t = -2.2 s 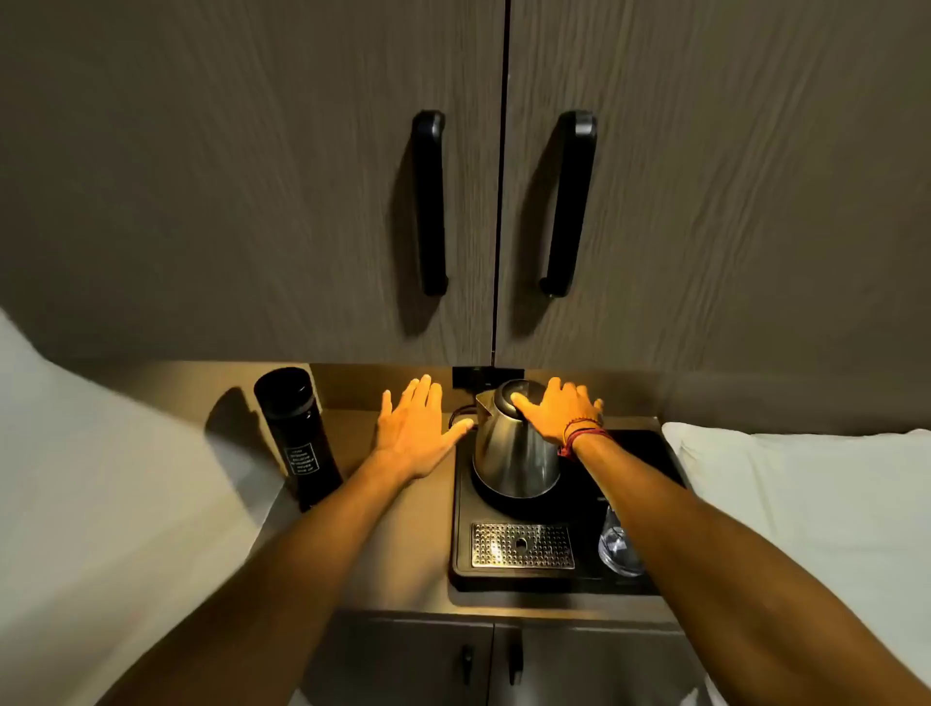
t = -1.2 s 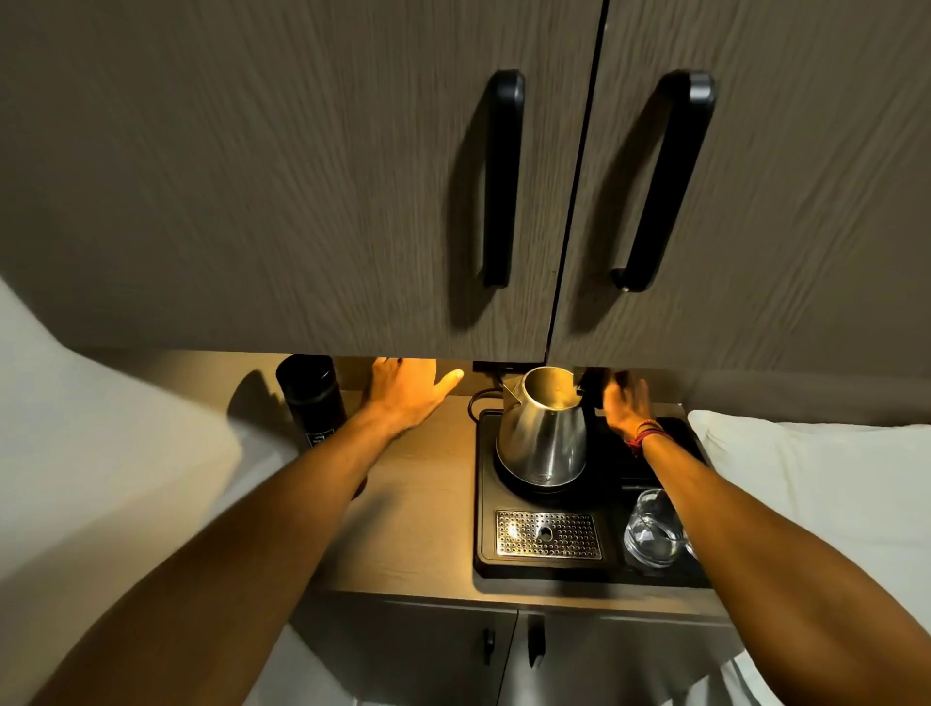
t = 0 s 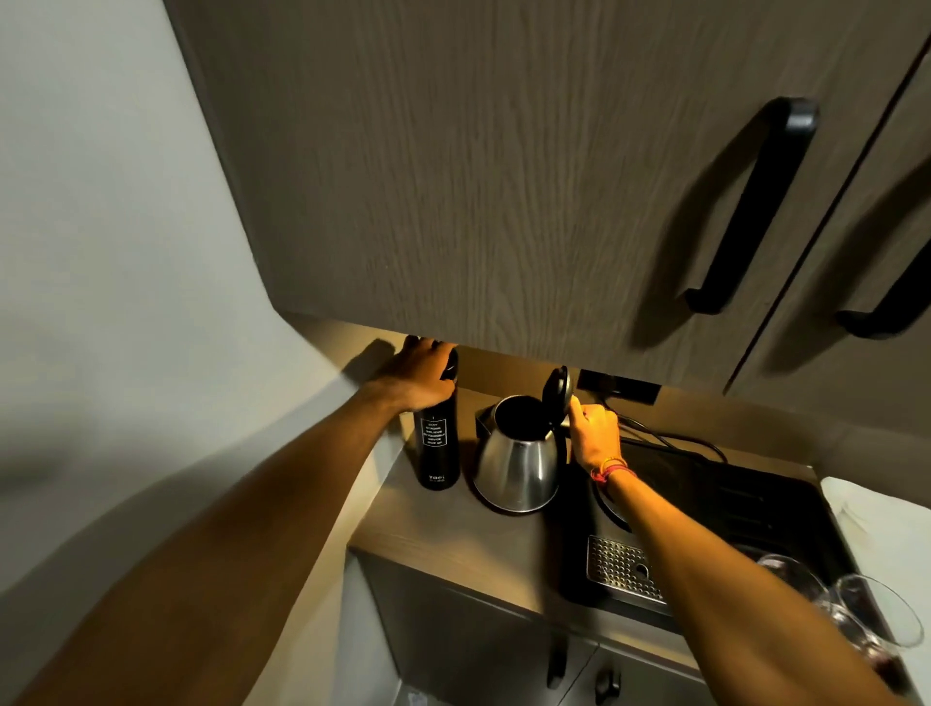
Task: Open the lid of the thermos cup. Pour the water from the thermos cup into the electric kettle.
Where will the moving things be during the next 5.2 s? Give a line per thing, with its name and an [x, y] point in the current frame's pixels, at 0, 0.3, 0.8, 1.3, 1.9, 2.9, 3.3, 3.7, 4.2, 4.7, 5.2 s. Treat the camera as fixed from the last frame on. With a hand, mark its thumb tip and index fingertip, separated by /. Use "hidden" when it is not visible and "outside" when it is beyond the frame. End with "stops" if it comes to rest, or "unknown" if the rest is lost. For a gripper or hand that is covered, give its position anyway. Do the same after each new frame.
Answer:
black thermos cup with white label: [435, 426] [435, 426] [435, 426] [435, 426] [435, 426] [435, 426] [435, 429] [421, 435] [429, 454] stops
round black thermos lid: [433, 358] [436, 361] [436, 359] [436, 361] [439, 359] [424, 529] stops
left hand: [447, 385]/[447, 349] [445, 389]/[440, 349] [462, 381]/[435, 342] [455, 391]/[445, 350] [459, 385]/[434, 338] [455, 510]/[412, 458] [462, 419]/[429, 402] [453, 417]/[421, 395] [474, 441]/[447, 406] [482, 453]/[458, 407] [478, 456]/[460, 408]
right hand: [571, 398]/[576, 433] [554, 409]/[561, 432] [558, 428]/[549, 398] [554, 429]/[547, 407] [557, 432]/[547, 403] [557, 431]/[548, 412] [558, 432]/[550, 408] [558, 432]/[549, 404] stops

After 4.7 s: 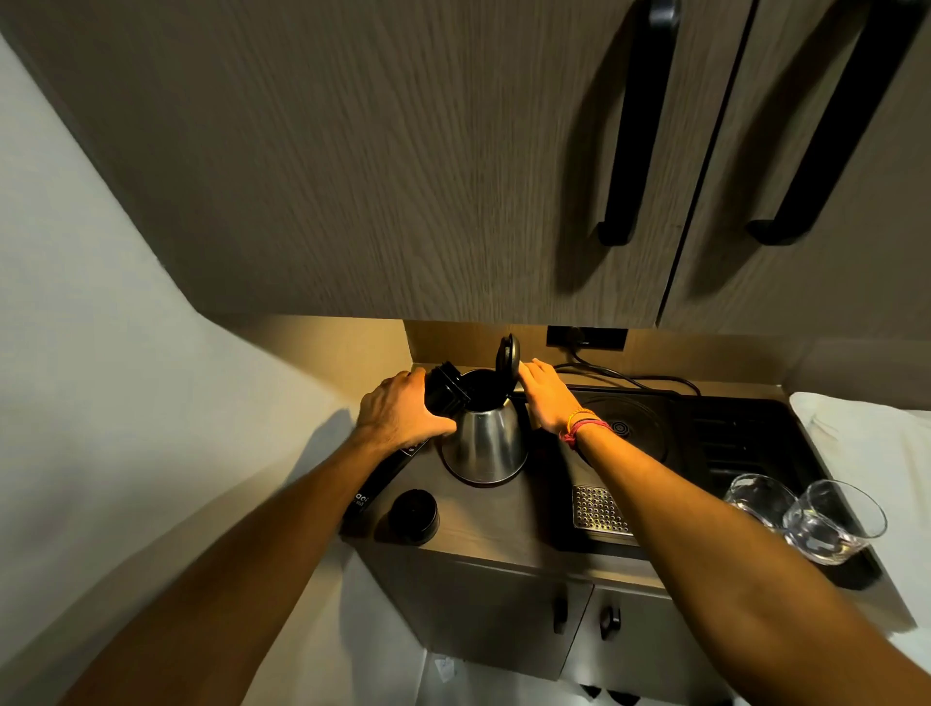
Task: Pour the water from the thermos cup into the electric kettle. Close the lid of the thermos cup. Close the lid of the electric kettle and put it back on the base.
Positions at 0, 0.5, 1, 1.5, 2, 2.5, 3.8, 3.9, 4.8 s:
black thermos cup with white label: [406, 440] [403, 440] [402, 439] [404, 437] [389, 411] stops
round black thermos lid: [413, 515] [413, 515] [413, 515] [413, 515] [413, 515] [413, 515] [374, 341] [371, 347] [366, 357]
left hand: [453, 424]/[425, 383] [450, 428]/[427, 383] [444, 429]/[427, 389] [453, 425]/[428, 385] [417, 389]/[386, 371] [410, 402]/[375, 394] [404, 361]/[375, 319] [398, 367]/[375, 326] [492, 435]/[455, 367]
right hand: [530, 392]/[515, 360] [528, 392]/[513, 361] [527, 391]/[514, 361] [530, 394]/[515, 362] [523, 404]/[510, 363] [469, 383]/[500, 386] [454, 396]/[469, 362] [456, 398]/[472, 362] [503, 420]/[529, 394]

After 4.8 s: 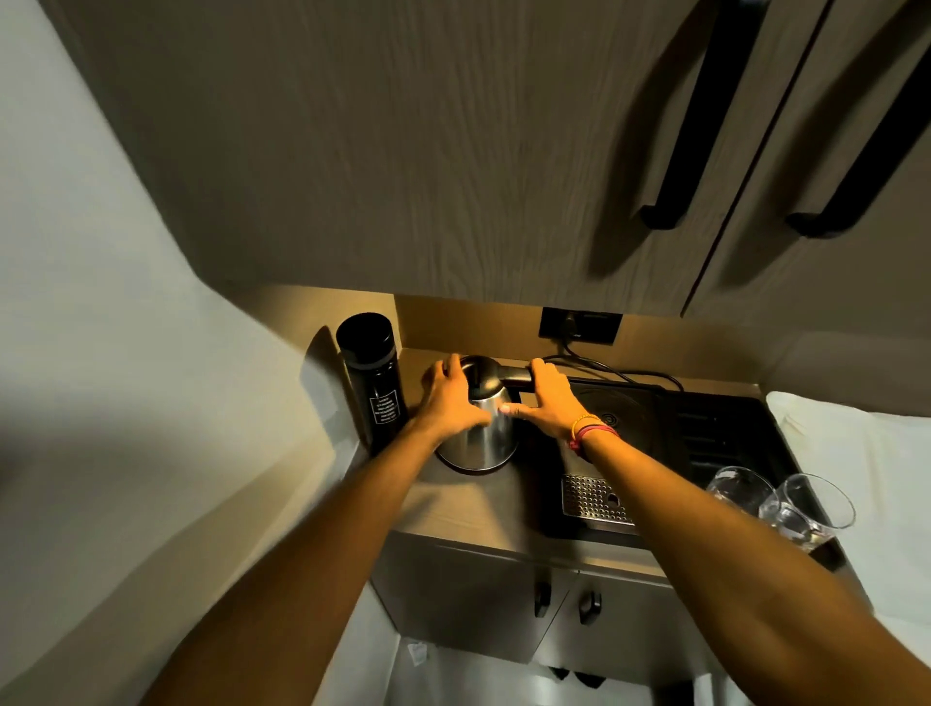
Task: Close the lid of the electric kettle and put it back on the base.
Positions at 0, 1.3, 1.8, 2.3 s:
stainless steel electric kettle: [479, 416] [631, 398] [635, 400] [648, 405]
left hand: [489, 422]/[453, 353] [659, 410]/[610, 343] [658, 413]/[613, 334] [663, 415]/[629, 328]
right hand: [501, 408]/[526, 383] [682, 377]/[686, 361] [698, 382]/[705, 356] [715, 389]/[727, 353]

